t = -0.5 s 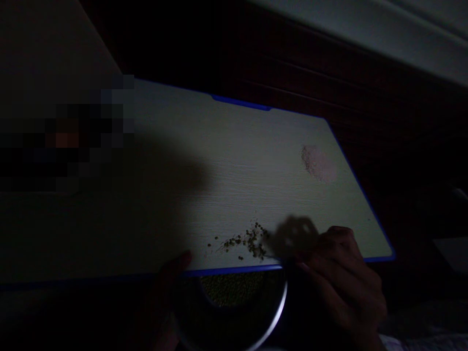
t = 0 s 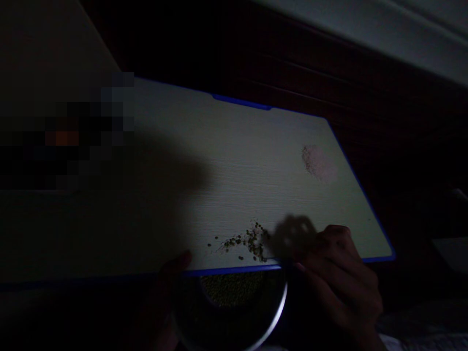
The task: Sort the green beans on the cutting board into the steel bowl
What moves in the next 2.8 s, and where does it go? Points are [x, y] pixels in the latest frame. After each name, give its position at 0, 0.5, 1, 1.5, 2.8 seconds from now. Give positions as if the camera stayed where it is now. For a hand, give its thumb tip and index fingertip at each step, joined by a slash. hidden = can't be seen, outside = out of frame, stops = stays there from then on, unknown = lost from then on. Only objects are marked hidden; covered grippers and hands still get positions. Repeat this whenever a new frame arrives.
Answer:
right hand: [304, 266]/[293, 265] [303, 271]/[293, 267] [304, 266]/[290, 265] [309, 270]/[291, 270] [302, 258]/[295, 255]

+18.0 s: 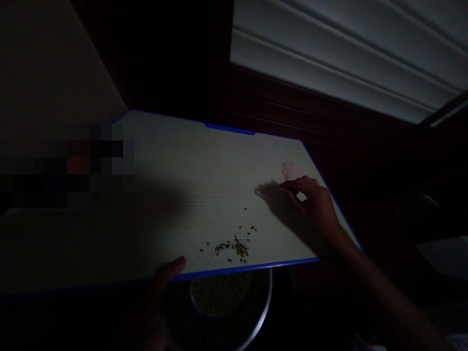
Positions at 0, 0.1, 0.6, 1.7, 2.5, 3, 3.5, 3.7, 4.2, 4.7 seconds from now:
small clear plastic scraper: [267, 189] [259, 192] [256, 217] [245, 223] [258, 226] [262, 240] [262, 239] [262, 239] [266, 258] [262, 235]
left hand: [182, 281]/[181, 263] [182, 281]/[180, 265] [180, 281]/[180, 267] [175, 281]/[175, 269] [176, 274]/[181, 267] [186, 267]/[183, 256] [181, 278]/[181, 263] [175, 279]/[179, 268] stops
right hand: [284, 190]/[279, 190] [276, 192]/[271, 191] [273, 221]/[268, 220] [262, 222]/[255, 223] [283, 229]/[276, 226] [286, 242]/[277, 241] [284, 242]/[274, 241] [284, 243]/[275, 242] [288, 260]/[279, 257] [282, 242]/[274, 238]

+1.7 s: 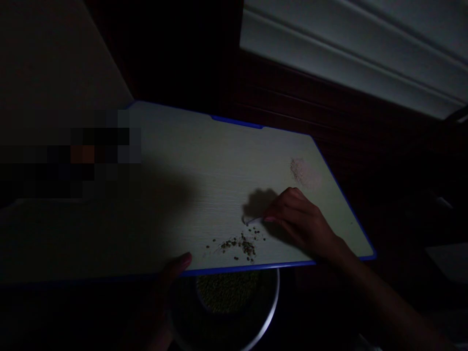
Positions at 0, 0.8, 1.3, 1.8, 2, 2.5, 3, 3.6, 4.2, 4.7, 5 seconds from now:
small clear plastic scraper: [253, 220] [265, 224] [270, 239] [270, 238] [270, 238] [274, 258] [270, 234] [276, 255] [278, 254] [273, 236] [269, 234]
left hand: [181, 275]/[180, 262] [182, 268]/[187, 260] [192, 262]/[189, 251] [187, 273]/[187, 258] [180, 274]/[185, 262] [182, 276]/[185, 263] [179, 277]/[182, 263] [201, 265]/[195, 244] [182, 274]/[186, 260] [181, 275]/[185, 262] [180, 277]/[182, 263]
right hand: [271, 221]/[263, 222] [293, 228]/[285, 226] [295, 242]/[286, 241] [294, 243]/[283, 241] [294, 244]/[284, 242] [297, 261]/[288, 258] [291, 242]/[283, 237] [298, 255]/[292, 255] [300, 257]/[295, 256] [294, 246]/[286, 242] [292, 244]/[284, 241]

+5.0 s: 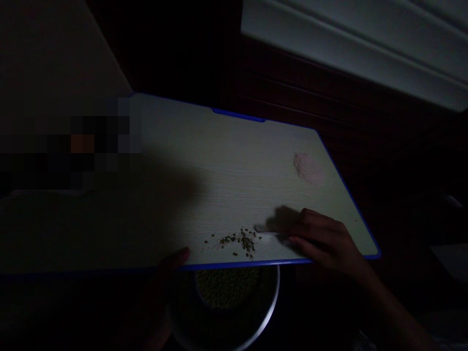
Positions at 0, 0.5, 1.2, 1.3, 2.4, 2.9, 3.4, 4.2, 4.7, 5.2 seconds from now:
small clear plastic scraper: [269, 230] [271, 241] [269, 250] [269, 245] [266, 229] [265, 233] [261, 231] [270, 257] [267, 249] [267, 253]
left hand: [179, 271]/[182, 257] [178, 268]/[176, 257] [179, 271]/[183, 257] [180, 271]/[183, 256] [205, 263]/[197, 235] [180, 269]/[184, 256] [180, 267]/[187, 255] [180, 270]/[179, 258] [180, 271]/[183, 257] unknown
right hand: [293, 242]/[285, 238] [296, 252]/[287, 252] [291, 259]/[282, 254] [290, 254]/[282, 249] [288, 242]/[280, 239] [287, 247]/[279, 245] [287, 237]/[276, 234] [298, 265]/[287, 264] [294, 261]/[286, 260] [295, 265]/[287, 265]

